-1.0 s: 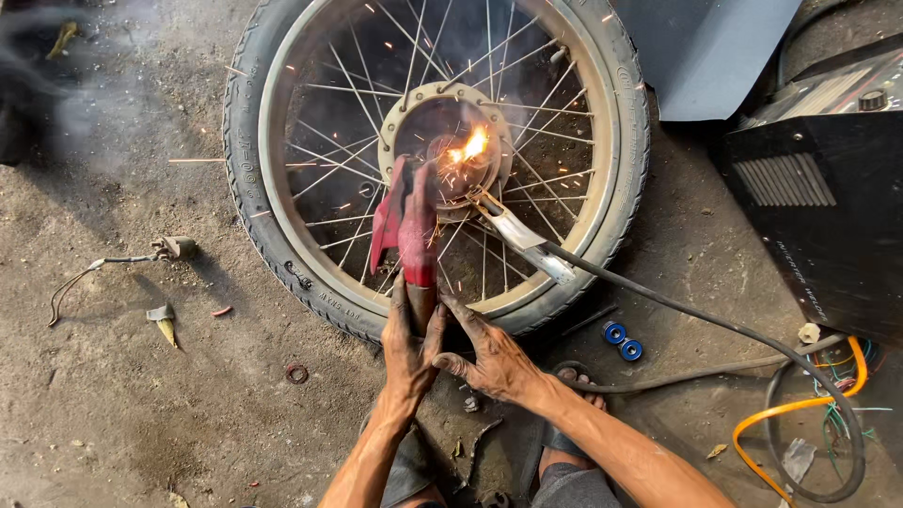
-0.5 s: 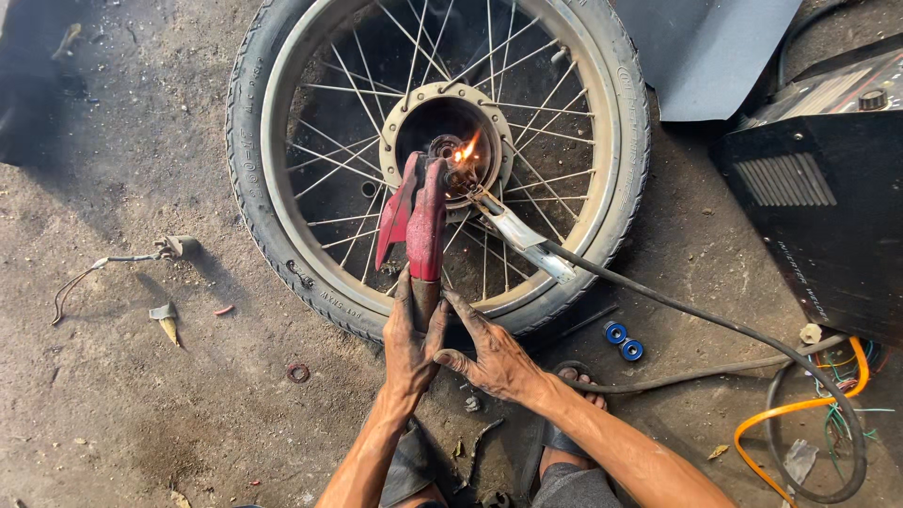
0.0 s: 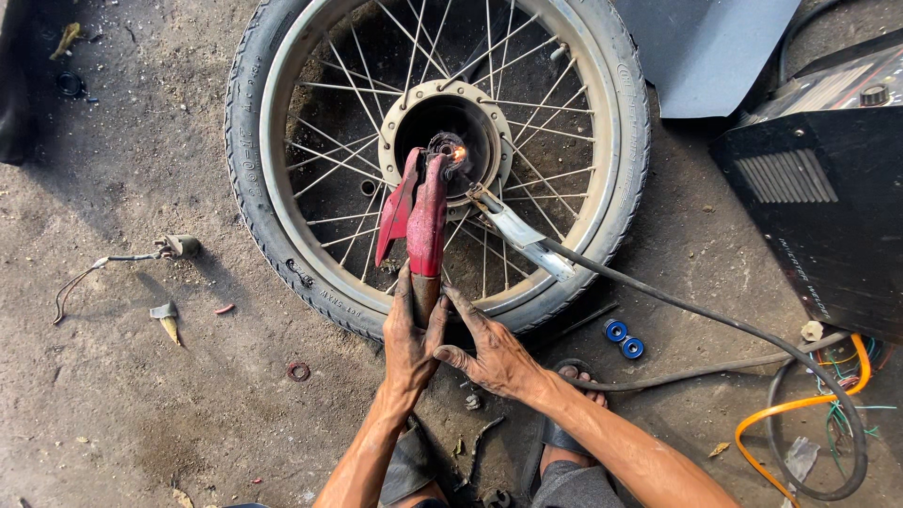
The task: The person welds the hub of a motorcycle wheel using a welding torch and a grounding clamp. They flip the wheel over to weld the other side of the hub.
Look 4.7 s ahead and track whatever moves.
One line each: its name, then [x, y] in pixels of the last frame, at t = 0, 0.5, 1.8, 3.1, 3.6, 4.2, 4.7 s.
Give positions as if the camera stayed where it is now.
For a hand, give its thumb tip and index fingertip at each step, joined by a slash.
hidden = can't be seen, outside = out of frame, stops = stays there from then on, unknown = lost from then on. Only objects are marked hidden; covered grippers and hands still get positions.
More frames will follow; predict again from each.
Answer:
red welding electrode holder: [425, 234] [424, 236] [409, 237] stops
left hand: [446, 303]/[408, 265] [445, 302]/[409, 263] [435, 306]/[396, 270] [435, 302]/[397, 264] [429, 310]/[389, 272] [436, 307]/[395, 271] [431, 311]/[411, 272]
right hand: [439, 347]/[443, 288] [438, 345]/[442, 281] [423, 360]/[431, 287] [421, 353]/[428, 279] [413, 363]/[427, 288] [424, 360]/[432, 291] [425, 359]/[434, 288]

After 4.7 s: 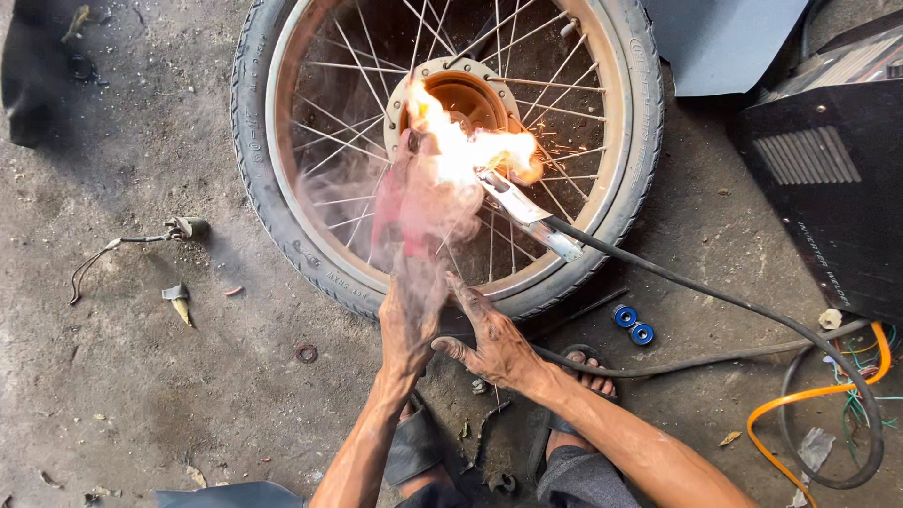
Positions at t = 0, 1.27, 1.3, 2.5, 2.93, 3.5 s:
red welding electrode holder: [418, 220] [384, 225] [384, 224] [420, 212] stops
left hand: [437, 294]/[417, 255] [425, 289]/[376, 255] [426, 289]/[378, 255] [447, 270]/[405, 235] stops
right hand: [431, 339]/[440, 269] [450, 347]/[452, 272] [452, 346]/[454, 272] [461, 326]/[457, 265] stops

